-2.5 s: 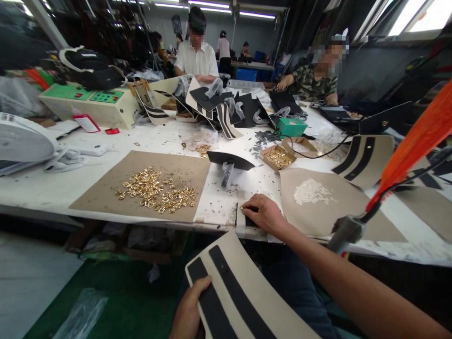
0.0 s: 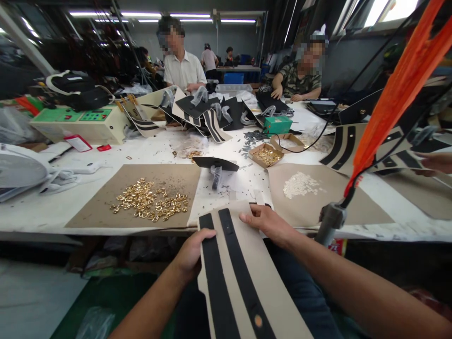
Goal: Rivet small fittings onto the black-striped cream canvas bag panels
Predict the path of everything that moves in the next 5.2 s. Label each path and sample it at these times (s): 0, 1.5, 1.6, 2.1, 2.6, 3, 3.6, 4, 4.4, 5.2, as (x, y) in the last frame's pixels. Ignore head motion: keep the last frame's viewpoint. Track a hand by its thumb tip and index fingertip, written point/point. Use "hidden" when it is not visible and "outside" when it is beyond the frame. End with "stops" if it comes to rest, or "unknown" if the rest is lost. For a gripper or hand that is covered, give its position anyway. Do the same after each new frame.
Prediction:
black-striped cream bag panel: (240, 278) (245, 244) (245, 244) (246, 246) (244, 245) (244, 246) (246, 247) (247, 249) (248, 251) (247, 253)
small round metal washer: hidden hidden hidden hidden hidden hidden hidden hidden (285, 199) (238, 206)
left hand: (217, 233)/(225, 235) (235, 207)/(237, 205) (234, 207)/(237, 205) (241, 211)/(240, 200) (240, 213)/(239, 203) (240, 213)/(239, 204) (240, 215)/(238, 205) stops
right hand: (241, 216)/(238, 216) (244, 208)/(246, 206) (244, 207)/(246, 206) (242, 206)/(244, 204) (292, 195)/(291, 193) (289, 198)/(288, 200) (292, 200)/(292, 202) (292, 200)/(295, 204) (287, 200)/(289, 203) (241, 206)/(241, 211)

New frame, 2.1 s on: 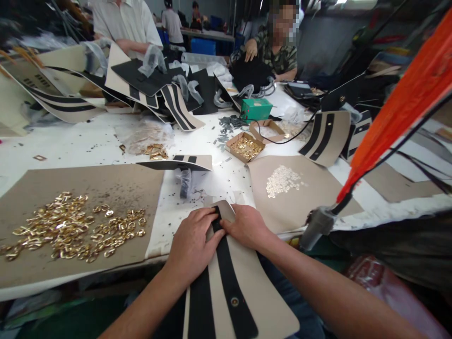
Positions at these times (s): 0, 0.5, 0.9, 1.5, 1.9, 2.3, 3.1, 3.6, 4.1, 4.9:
black-striped cream bag panel: (230, 278) (227, 276) (227, 276) (230, 276) (231, 280) (232, 283) (232, 287) (230, 286) (226, 280) (230, 289)
grey electric screwdriver with orange strap: (317, 227) (317, 227) (317, 227) (317, 227) (317, 227) (317, 227) (317, 227) (317, 227) (327, 221) (241, 183)
small round metal washer: hidden hidden hidden hidden hidden (270, 203) (217, 221) (216, 220) (219, 224) (218, 227)
left hand: (220, 230)/(219, 215) (219, 231)/(218, 218) (219, 231)/(218, 219) (220, 233)/(217, 220) (221, 237)/(217, 224) (221, 239)/(216, 225) (222, 238)/(218, 223) (221, 235)/(217, 221) (221, 232)/(219, 220) (223, 237)/(221, 226)
right hand: (222, 220)/(224, 215) (278, 198)/(276, 194) (275, 202)/(273, 203) (277, 202)/(277, 204) (277, 203)/(281, 207) (273, 204)/(275, 207) (220, 222)/(221, 228) (222, 221)/(219, 220) (317, 231)/(328, 223) (204, 201)/(219, 203)

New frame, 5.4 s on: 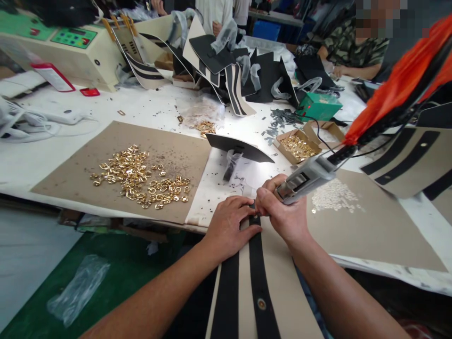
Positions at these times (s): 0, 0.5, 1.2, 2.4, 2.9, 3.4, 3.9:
black-striped cream bag panel: (260, 281) (260, 276) (259, 266) (267, 233) (265, 233) (258, 234) (250, 251)
grey electric screwdriver with orange strap: (302, 181) (296, 186) (326, 197) (305, 202) (297, 200) (299, 197) (323, 200)
left hand: (261, 229)/(260, 214) (260, 225)/(259, 214) (238, 228)/(226, 200) (264, 242)/(268, 218) (260, 243)/(265, 218) (249, 230)/(260, 227) (237, 221)/(236, 204)
right hand: (258, 190)/(270, 198) (254, 197)/(265, 202) (279, 199)/(285, 204) (301, 201)/(295, 205) (289, 200)/(286, 203) (279, 196)/(281, 201) (292, 194)/(294, 199)

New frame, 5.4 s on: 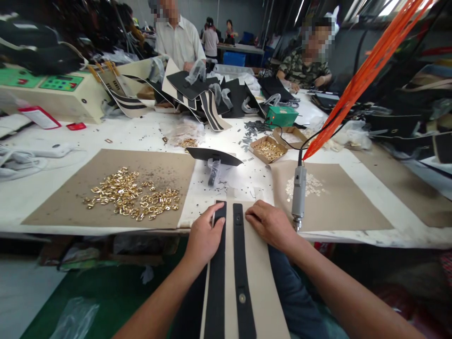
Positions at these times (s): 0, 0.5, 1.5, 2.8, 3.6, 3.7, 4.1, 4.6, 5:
black-striped cream bag panel: (242, 273) (241, 275) (253, 274) (246, 260) (245, 244) (244, 243) (243, 240) (244, 242) (246, 255)
small round metal washer: (239, 218) (238, 221) (242, 222) (240, 209) (238, 209) (238, 209) (238, 209) (238, 207) hidden
left hand: (223, 217)/(224, 204) (222, 219)/(226, 212) (236, 228)/(236, 222) (236, 211)/(235, 209) (234, 209)/(234, 207) (235, 208)/(234, 207) (235, 209)/(234, 206) (232, 209)/(223, 184) (239, 213)/(241, 208)
right hand: (249, 216)/(247, 218) (248, 213)/(249, 215) (269, 227)/(265, 228) (256, 208)/(253, 209) stops

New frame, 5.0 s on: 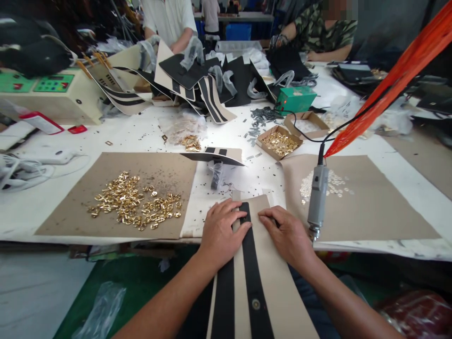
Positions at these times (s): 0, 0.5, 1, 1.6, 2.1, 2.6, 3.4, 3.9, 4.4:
black-striped cream bag panel: (254, 275) (255, 280) (250, 273) (241, 242) (252, 272) (253, 275) (258, 283) stops
grey electric screwdriver with orange strap: (318, 200) (318, 200) (318, 200) (318, 200) (312, 199) (309, 184) (271, 181) (261, 182) (252, 183)
right hand: (263, 217)/(259, 219) (249, 219)/(246, 223) (246, 220)/(241, 224) (244, 221)/(240, 225) (305, 213)/(319, 204) (288, 197)/(284, 194) (236, 199)/(245, 205) unknown

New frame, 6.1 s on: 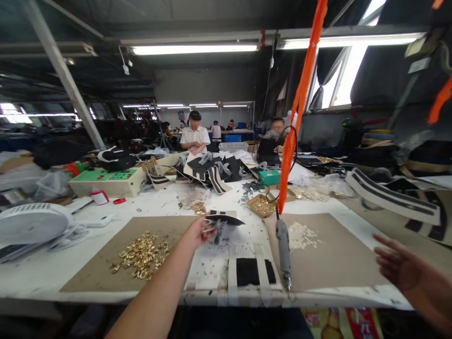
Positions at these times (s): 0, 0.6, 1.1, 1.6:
black-striped cream bag panel: (225, 218) (206, 290) outside outside
left hand: (208, 213)/(213, 220) (201, 304)/(208, 281) (186, 338)/(203, 328) (196, 338)/outside
right hand: (388, 239)/(372, 236) (228, 261)/(226, 254) (193, 271)/(197, 270) (185, 272)/(183, 276)

